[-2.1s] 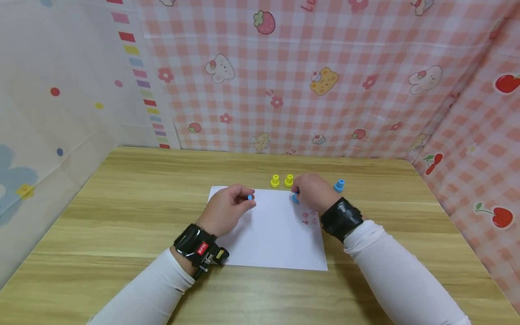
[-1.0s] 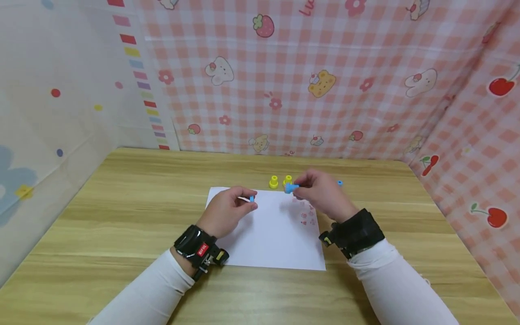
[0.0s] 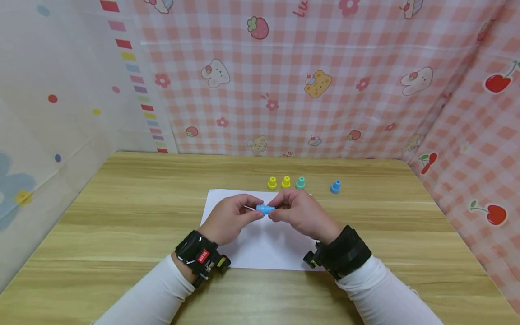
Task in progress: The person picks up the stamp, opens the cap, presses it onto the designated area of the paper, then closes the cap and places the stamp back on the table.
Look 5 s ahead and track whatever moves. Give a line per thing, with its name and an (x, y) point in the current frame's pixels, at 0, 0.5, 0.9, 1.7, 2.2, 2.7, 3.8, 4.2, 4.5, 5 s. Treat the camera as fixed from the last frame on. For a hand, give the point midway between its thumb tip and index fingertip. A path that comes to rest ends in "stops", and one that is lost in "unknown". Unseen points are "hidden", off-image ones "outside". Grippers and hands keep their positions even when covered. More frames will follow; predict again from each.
blue stamp: (267, 209) (267, 211) (265, 215) (293, 189) (325, 174) (323, 181) (321, 185) stops
left hand: (263, 207) (264, 210) (264, 217) (261, 203) (257, 203) (256, 203) (254, 202) (252, 202) unknown
right hand: (267, 209) (267, 210) (267, 213) (293, 186) (321, 170) (320, 175) (317, 179) (311, 178) (298, 179) (296, 180)

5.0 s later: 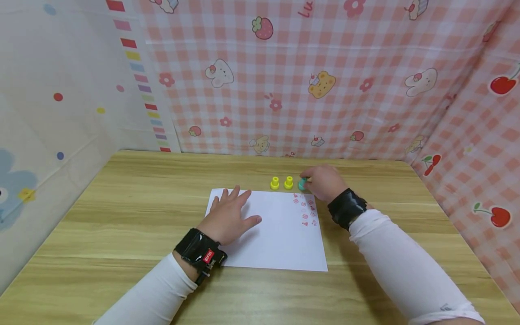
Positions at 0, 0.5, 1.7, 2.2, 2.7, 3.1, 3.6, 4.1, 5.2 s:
mint green stamp: (302, 183) (301, 182) (281, 190) (274, 196) (267, 200) (262, 204) (259, 204) stops
right hand: (298, 180) (297, 179) (279, 187) (274, 194) (268, 198) (263, 201) (261, 204) stops

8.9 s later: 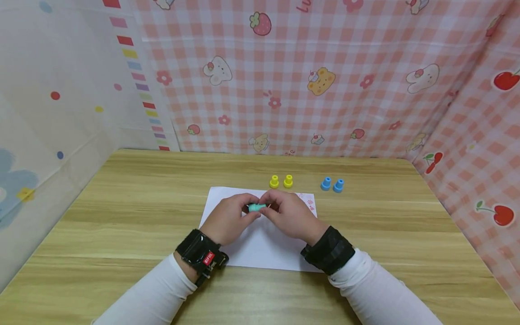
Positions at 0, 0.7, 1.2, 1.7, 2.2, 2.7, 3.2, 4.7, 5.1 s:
mint green stamp: (256, 208) (257, 207) (257, 207) (258, 206) (260, 203) (261, 203) (283, 180) (295, 207) (294, 208)
mint green stamp cap: hidden hidden hidden (252, 206) (253, 203) (253, 203) (249, 194) stops
right hand: (258, 206) (258, 206) (259, 207) (259, 206) (260, 203) (261, 202) (282, 180) (290, 204) (290, 204)

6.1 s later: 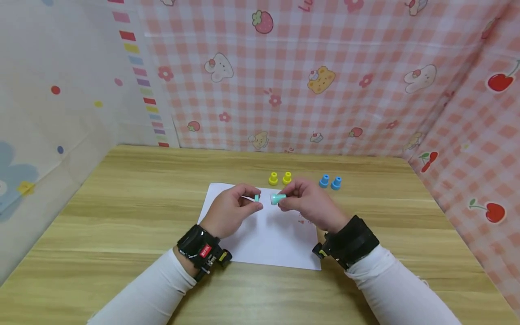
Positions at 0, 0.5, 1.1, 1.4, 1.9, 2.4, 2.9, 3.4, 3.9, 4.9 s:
mint green stamp: (277, 199) (270, 204) (267, 206) (266, 204) (324, 187) (335, 189) (338, 193) (338, 197) (337, 199) (341, 195)
left hand: (261, 198) (264, 201) (265, 204) (266, 203) (247, 194) (237, 191) (236, 194) stops
right hand: (278, 197) (271, 203) (268, 205) (269, 202) (319, 181) (332, 183) (333, 187) (334, 183) (332, 189) (283, 174)

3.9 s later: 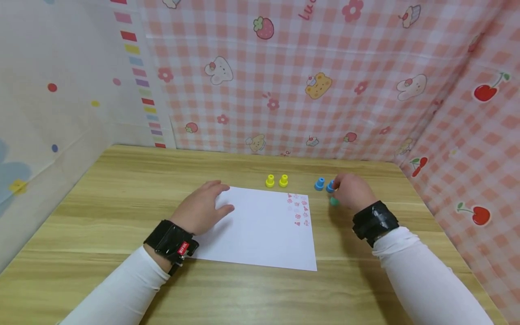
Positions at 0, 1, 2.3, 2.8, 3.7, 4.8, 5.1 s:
yellow stamp: (284, 181) (282, 181) (284, 178) (279, 183) (265, 198) (257, 204) (257, 205)
left hand: (232, 196) (234, 197) (237, 197) (239, 197) (251, 197) (255, 205) (255, 206)
right hand: (328, 192) (280, 176) (283, 177) (280, 183) (264, 198) (254, 205) (255, 206)

